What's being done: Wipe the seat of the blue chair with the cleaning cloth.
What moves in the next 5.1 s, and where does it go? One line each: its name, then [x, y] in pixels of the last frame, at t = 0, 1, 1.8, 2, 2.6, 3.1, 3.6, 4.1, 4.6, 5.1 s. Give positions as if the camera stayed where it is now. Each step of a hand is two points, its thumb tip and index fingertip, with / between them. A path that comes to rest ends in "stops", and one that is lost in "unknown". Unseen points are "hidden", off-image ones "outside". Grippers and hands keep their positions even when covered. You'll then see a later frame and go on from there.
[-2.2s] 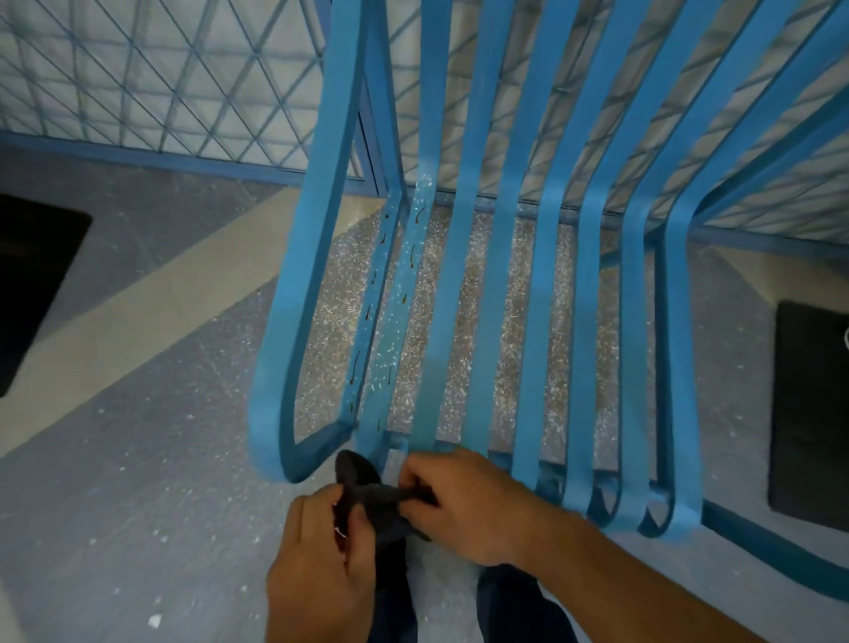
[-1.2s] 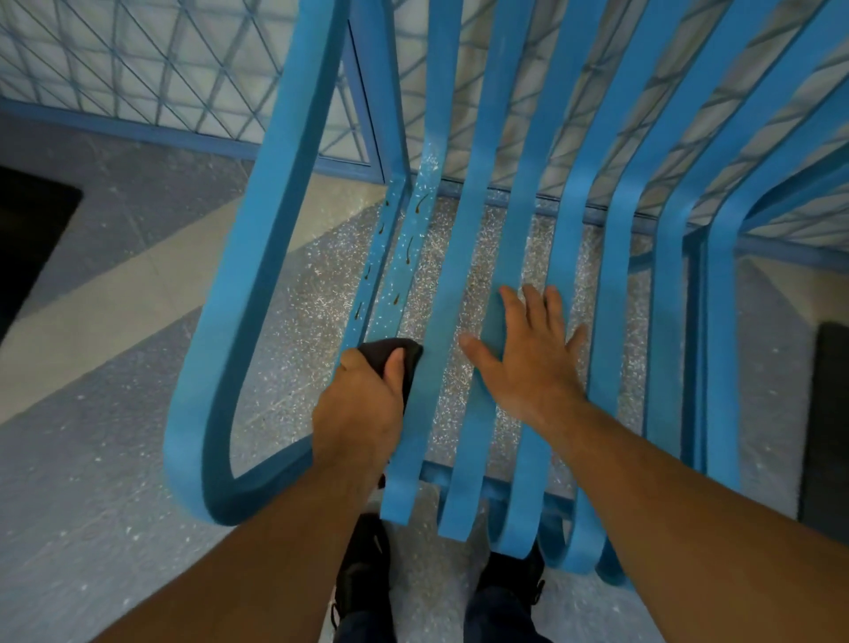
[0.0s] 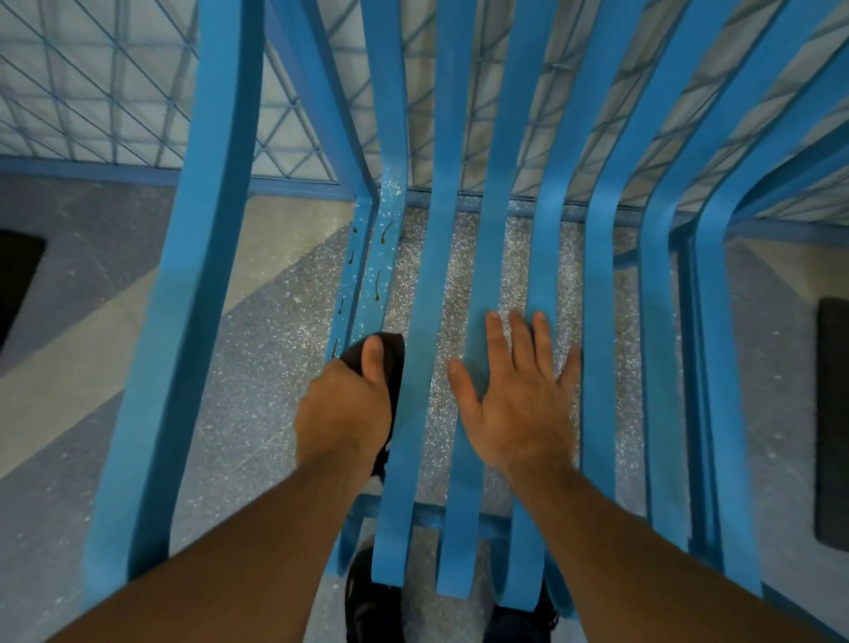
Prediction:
dark cleaning cloth: [377, 355] [383, 339] [383, 299] [381, 310] [387, 270] [394, 239] [399, 205] [386, 271] [400, 157] [397, 195]
left hand: [374, 338]/[358, 377] [388, 322]/[361, 355] [397, 291]/[367, 303] [395, 297]/[366, 319] [406, 252]/[365, 264] [416, 228]/[385, 246] [417, 185]/[388, 223] [407, 252]/[378, 290] [418, 134]/[391, 162] [417, 181]/[389, 209]
right hand: [456, 360]/[496, 312] [463, 358]/[498, 313] [479, 268]/[522, 240] [479, 265]/[517, 243] [477, 264]/[513, 248] [478, 267]/[514, 252] [477, 267]/[513, 253] [476, 265]/[513, 238] stops

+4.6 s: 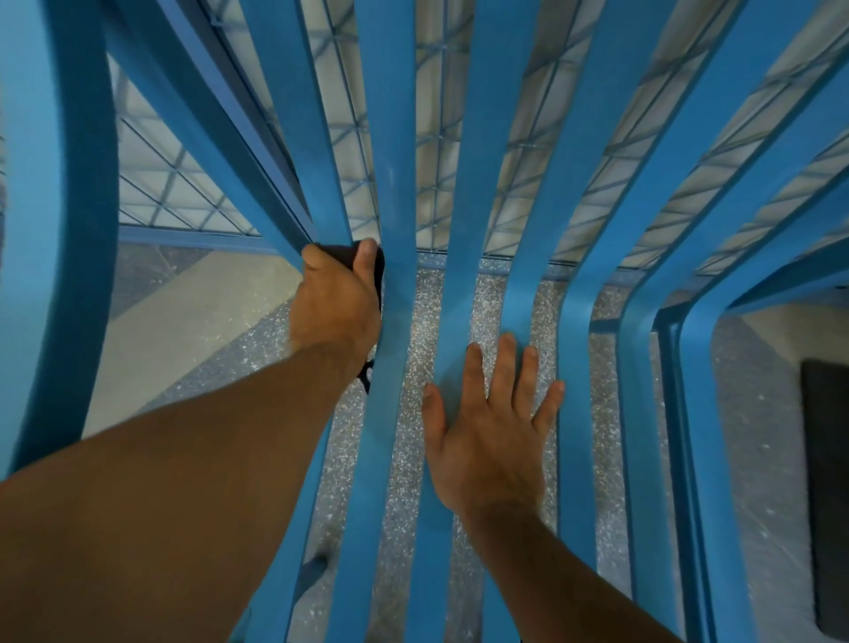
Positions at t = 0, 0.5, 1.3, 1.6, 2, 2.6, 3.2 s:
dark cleaning cloth: [346, 257] [346, 295] [346, 259] [333, 366] [348, 273] [333, 370] [327, 471]
left hand: [365, 235]/[338, 260] [367, 282]/[338, 308] [371, 243]/[337, 257] [355, 353]/[332, 378] [372, 255]/[347, 283] [353, 356]/[332, 383] [291, 460]/[299, 449]

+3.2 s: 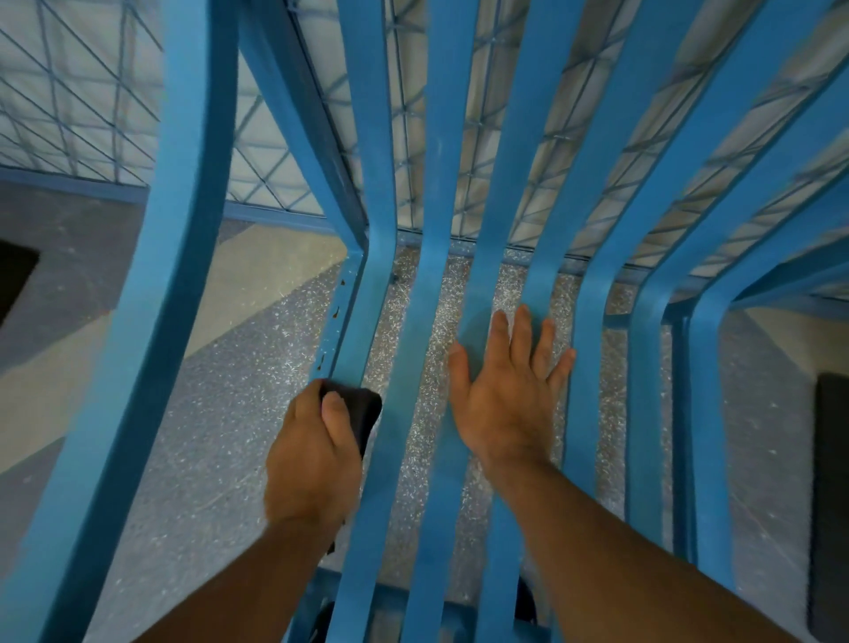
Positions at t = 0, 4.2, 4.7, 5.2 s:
dark cleaning cloth: [359, 408] [302, 486] [307, 430] [320, 391]
left hand: [331, 393]/[335, 389] [294, 503]/[273, 482] [323, 435]/[306, 423] [340, 401]/[320, 385]
right hand: [460, 344]/[502, 311] [350, 378]/[400, 338] stops

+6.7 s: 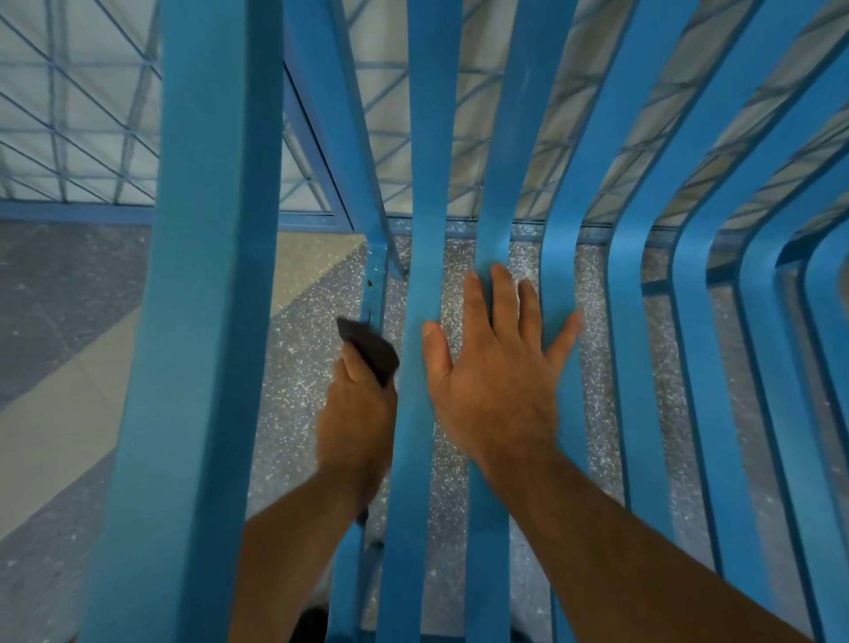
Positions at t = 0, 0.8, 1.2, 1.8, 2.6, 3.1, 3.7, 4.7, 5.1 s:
dark cleaning cloth: [373, 351] [376, 292] [388, 258] [383, 249] [384, 247] [382, 260] [379, 290] [272, 400] [159, 518]
left hand: [399, 369]/[365, 351] [395, 287]/[386, 316] [373, 241]/[374, 256] [395, 249]/[374, 249] [396, 241]/[386, 254] [395, 244]/[387, 270] [395, 289]/[381, 301] unknown
right hand: [431, 320]/[476, 271] [433, 321]/[477, 278] [436, 321]/[477, 281] [437, 322]/[477, 282] [437, 321]/[477, 282] [435, 320]/[476, 281] [435, 322]/[476, 283] [430, 322]/[475, 275] [412, 441]/[430, 390]

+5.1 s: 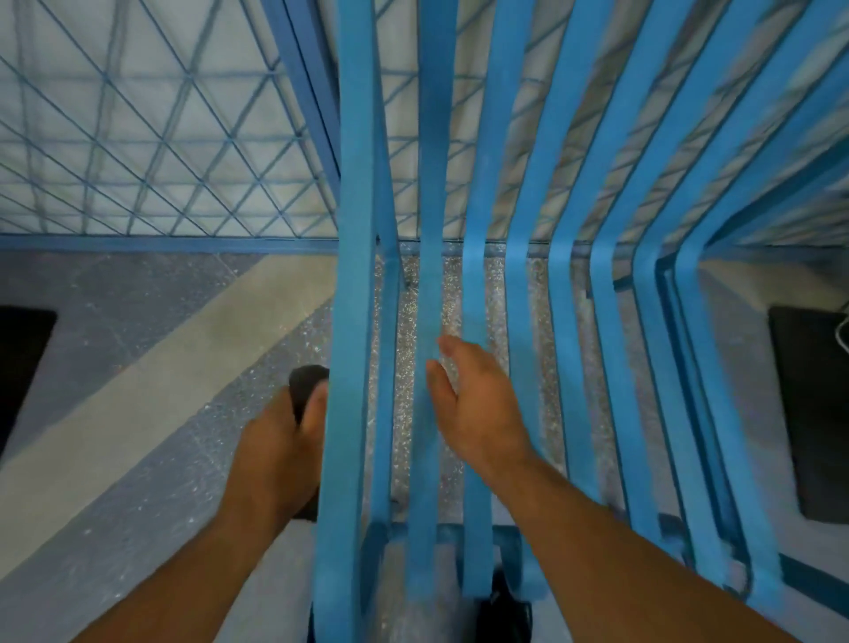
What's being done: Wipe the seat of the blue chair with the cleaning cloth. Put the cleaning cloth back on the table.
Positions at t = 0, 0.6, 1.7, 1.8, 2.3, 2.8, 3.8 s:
dark cleaning cloth: [306, 391] outside hidden hidden hidden hidden hidden
right hand: [430, 358]/[438, 337] outside/[357, 471] unknown

